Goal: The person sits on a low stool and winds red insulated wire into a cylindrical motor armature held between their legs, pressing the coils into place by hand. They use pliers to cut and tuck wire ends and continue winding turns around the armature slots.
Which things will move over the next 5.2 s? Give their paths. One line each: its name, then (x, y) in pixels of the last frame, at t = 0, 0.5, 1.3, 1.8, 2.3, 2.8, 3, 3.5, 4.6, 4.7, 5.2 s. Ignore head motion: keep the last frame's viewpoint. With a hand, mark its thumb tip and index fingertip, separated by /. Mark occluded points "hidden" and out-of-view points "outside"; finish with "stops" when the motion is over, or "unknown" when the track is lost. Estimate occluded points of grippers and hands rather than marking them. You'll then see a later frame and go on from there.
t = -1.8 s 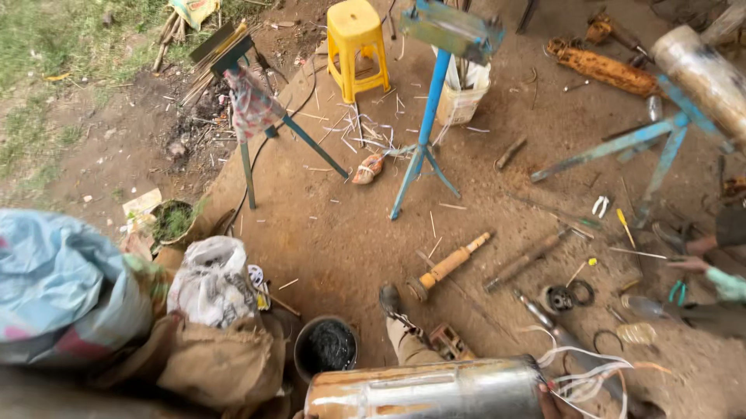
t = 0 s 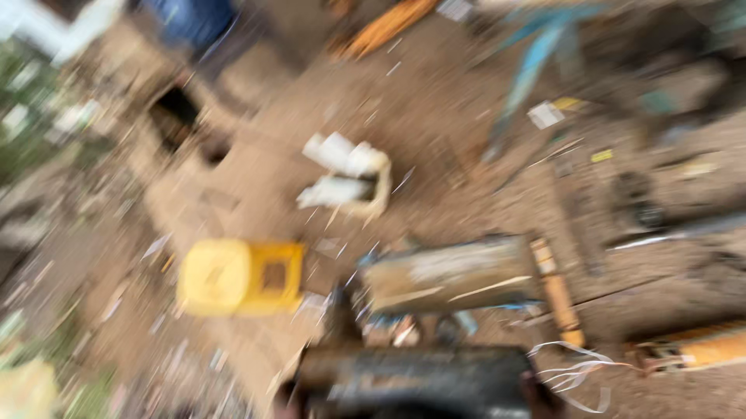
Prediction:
cylindrical metal motor stator with wire leads: (414, 382) (354, 364) (312, 358) (275, 351) (315, 340) (321, 332) (313, 324) (300, 292) (277, 294) stops
left hand: (297, 378)/(300, 375) (269, 289)/(271, 289) (284, 262)/(295, 248) (310, 272)/(303, 269) (323, 278)/(319, 282) (332, 284)/(330, 282) (332, 277)/(334, 267) (344, 267)/(346, 264) (265, 250)/(277, 236) (265, 248)/(278, 233) (256, 241)/(267, 229)
right hand: (521, 360)/(524, 356) outside outside outside (327, 380)/(323, 391) (316, 361)/(309, 365) (296, 342)/(287, 344) (303, 266)/(300, 273) outside outside outside

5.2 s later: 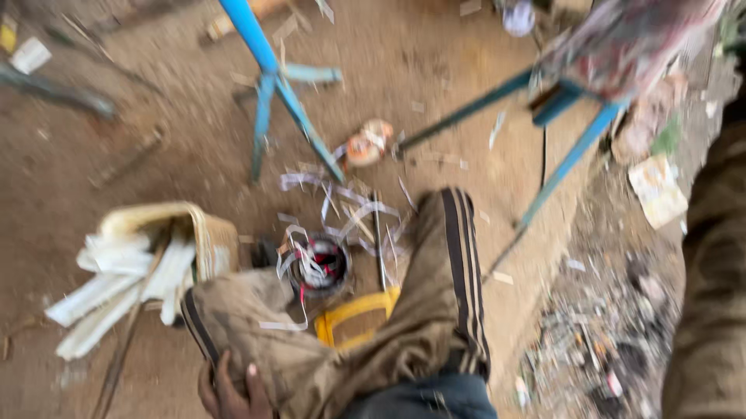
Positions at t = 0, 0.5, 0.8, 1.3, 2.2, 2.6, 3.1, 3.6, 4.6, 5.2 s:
teal-handled pliers: (597, 206) (493, 360) outside outside (456, 414) (453, 413) (459, 409) (463, 409) hidden hidden
left hand: (254, 363)/(227, 351) (310, 326)/(308, 315) (319, 253)/(307, 244) (346, 284)/(345, 270) (317, 260)/(312, 258) (346, 293)/(350, 283) (351, 279)/(343, 282) (338, 288)/(337, 276) (331, 271)/(344, 259) (329, 270)/(335, 263)

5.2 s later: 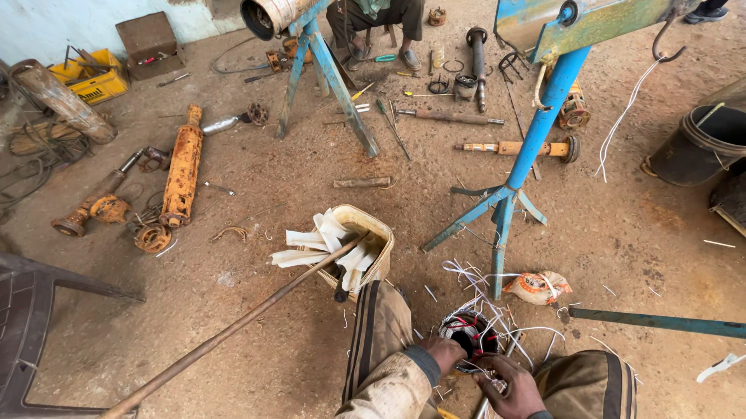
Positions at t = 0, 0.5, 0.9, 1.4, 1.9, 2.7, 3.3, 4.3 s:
left hand: (455, 358)/(463, 358) (469, 355)/(468, 355) (473, 357)/(473, 355) (477, 364)/(483, 363) (487, 365)/(482, 361) (477, 359)/(479, 355) (481, 355)/(483, 351) (467, 336)/(477, 327)
right hand: (479, 375)/(480, 363) (485, 362)/(486, 352) (493, 362)/(496, 362) (511, 361)/(508, 361) (512, 364)/(513, 375) (495, 362)/(495, 352) (490, 356)/(490, 346) (485, 345)/(484, 334)

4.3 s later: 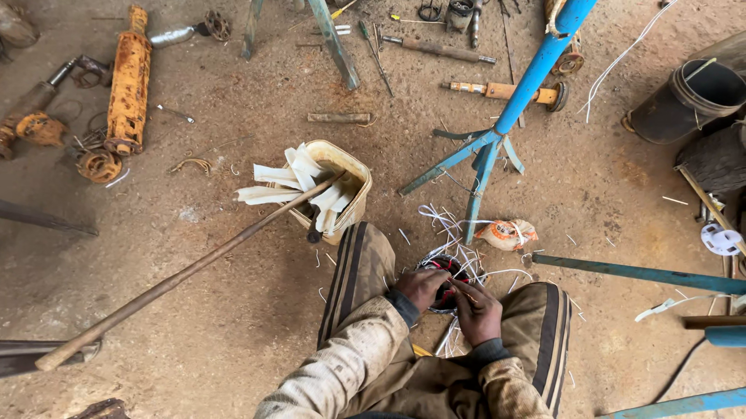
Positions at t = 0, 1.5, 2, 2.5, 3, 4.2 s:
left hand: (437, 281)/(448, 273) (444, 283)/(446, 276) (446, 281)/(444, 276) (449, 283)/(454, 270) (453, 281)/(458, 267) (464, 277)/(443, 272)

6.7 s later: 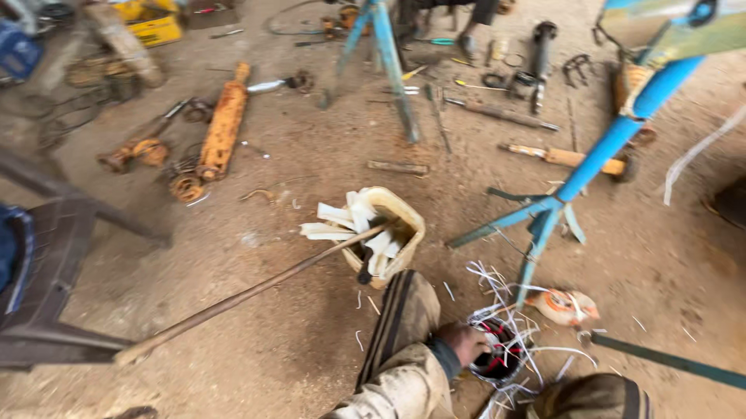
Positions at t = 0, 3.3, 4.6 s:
teal-handled pliers: hidden (445, 396) (451, 380)
left hand: (492, 352)/(488, 350) (484, 361)/(492, 359) (458, 353)/(464, 351)
right hand: (530, 397)/(525, 390) (443, 402)/(443, 387) (432, 405)/(438, 395)

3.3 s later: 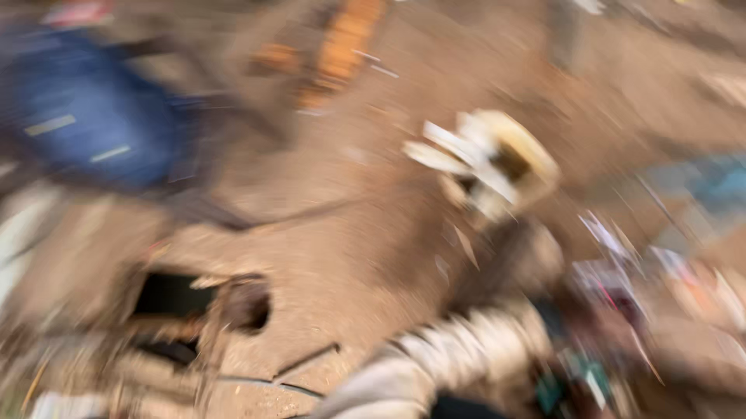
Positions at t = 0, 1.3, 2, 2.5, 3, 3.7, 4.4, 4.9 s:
teal-handled pliers: (577, 378) (589, 364) (582, 364) (562, 350) (567, 354) (523, 382) outside (658, 364)
left hand: (636, 356)/(650, 356) (606, 337)/(616, 337) (614, 343)/(616, 340) (603, 326)/(601, 324) (610, 342)/(607, 338) (457, 272)/(457, 269) (598, 380)/(604, 367) (616, 349)/(613, 350)
right hand: (573, 384)/(577, 368) (557, 381)/(568, 374) (548, 380)/(563, 368) (536, 368)/(542, 354) (542, 367)/(550, 358) (510, 418)/(516, 407) (638, 416)/(651, 405) (624, 343)/(633, 336)

